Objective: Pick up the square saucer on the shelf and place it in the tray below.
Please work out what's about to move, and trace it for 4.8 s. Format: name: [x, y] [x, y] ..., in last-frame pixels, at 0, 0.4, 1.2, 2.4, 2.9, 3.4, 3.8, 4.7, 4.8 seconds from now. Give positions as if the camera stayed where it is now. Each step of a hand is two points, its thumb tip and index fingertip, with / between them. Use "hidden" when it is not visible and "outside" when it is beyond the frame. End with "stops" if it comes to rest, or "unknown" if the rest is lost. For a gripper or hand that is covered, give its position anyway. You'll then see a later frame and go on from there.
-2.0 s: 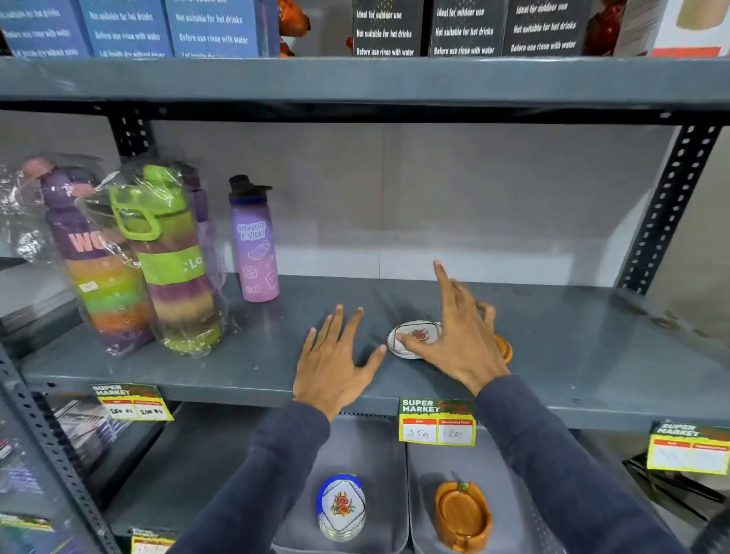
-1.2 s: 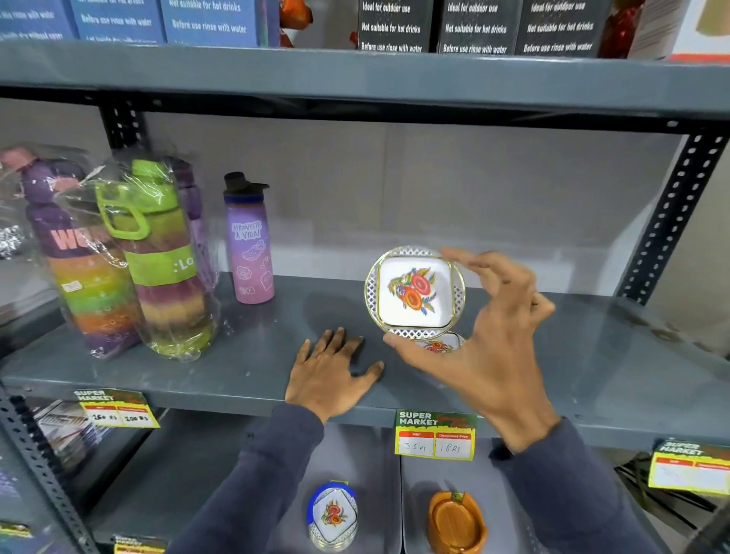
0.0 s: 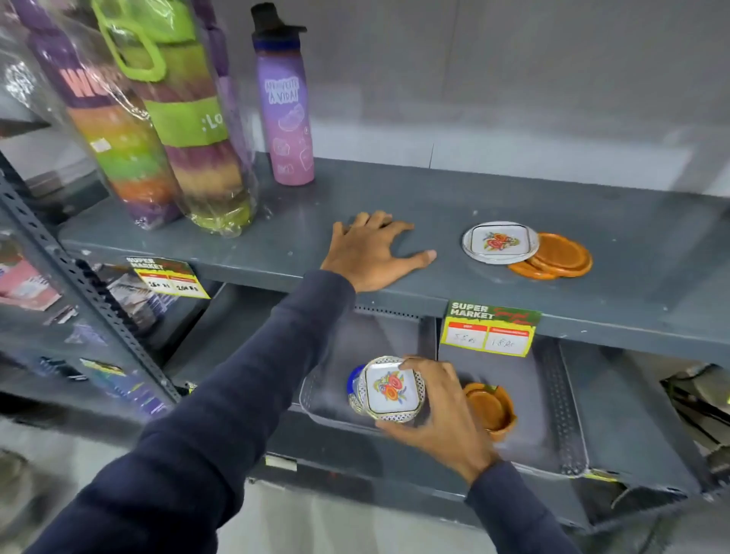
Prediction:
white floral square saucer: [390, 390] [377, 400] [369, 386] [387, 386] [387, 386] [387, 386] hidden hidden hidden
white floral square saucer: [500, 242] [500, 242] [500, 242] [500, 242] [502, 188] [442, 283] [381, 394] [370, 391] [370, 390]
left hand: [432, 253]/[410, 227] [431, 251]/[411, 227] [431, 252]/[411, 226] [431, 255]/[411, 228] [424, 255]/[408, 229] [399, 258]/[399, 221] [430, 252]/[409, 228] stops
right hand: [379, 426]/[396, 372] [367, 425]/[376, 399] [361, 408]/[368, 374] [461, 251]/[533, 200] [442, 243]/[584, 145] [405, 347]/[491, 238] [368, 418]/[379, 386] [361, 414]/[371, 381] [362, 413]/[370, 378]

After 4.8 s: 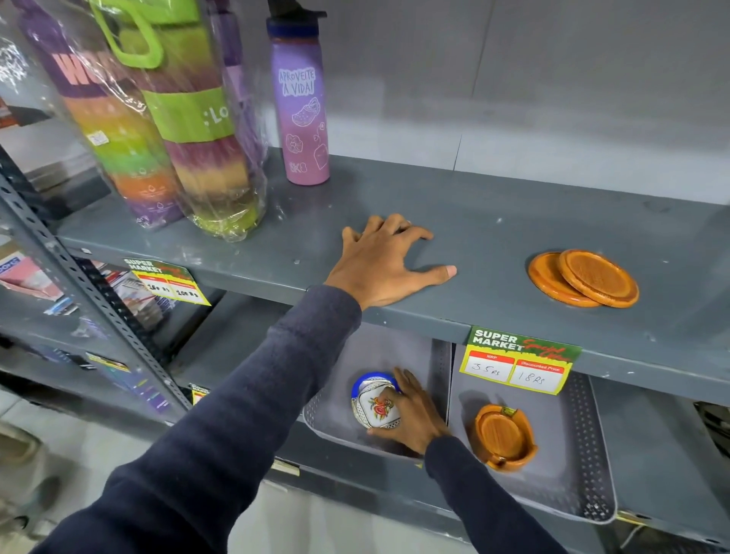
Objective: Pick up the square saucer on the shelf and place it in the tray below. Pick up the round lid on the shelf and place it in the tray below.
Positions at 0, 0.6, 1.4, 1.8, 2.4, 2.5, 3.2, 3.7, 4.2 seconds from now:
round orange lid: [599, 278] [599, 278] [599, 278] [599, 278] [614, 249] [667, 253] [569, 421] [506, 436] [502, 431]
right hand: [368, 430]/[379, 392] [364, 417]/[376, 380] [402, 335]/[409, 304] [560, 267]/[630, 233] [536, 283]/[693, 204] [542, 306]/outside [516, 474]/[598, 391] [484, 456]/[513, 440] [482, 444]/[505, 426]

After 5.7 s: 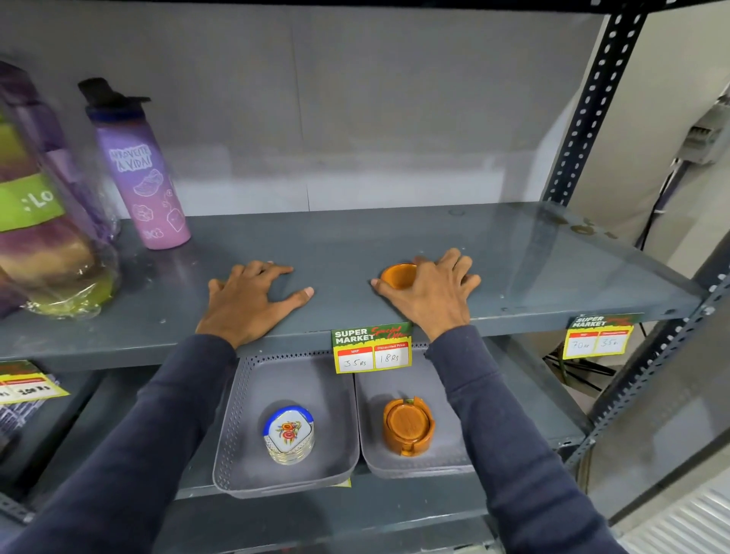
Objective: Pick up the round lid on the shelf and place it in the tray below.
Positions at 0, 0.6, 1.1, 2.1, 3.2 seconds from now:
round orange lid: [403, 276] [410, 243] [403, 393] [401, 420] [399, 420]
right hand: [369, 280]/[413, 276] [352, 266]/[425, 192] [369, 428]/[403, 355] [386, 431]/[407, 409] [410, 457]/[392, 388]

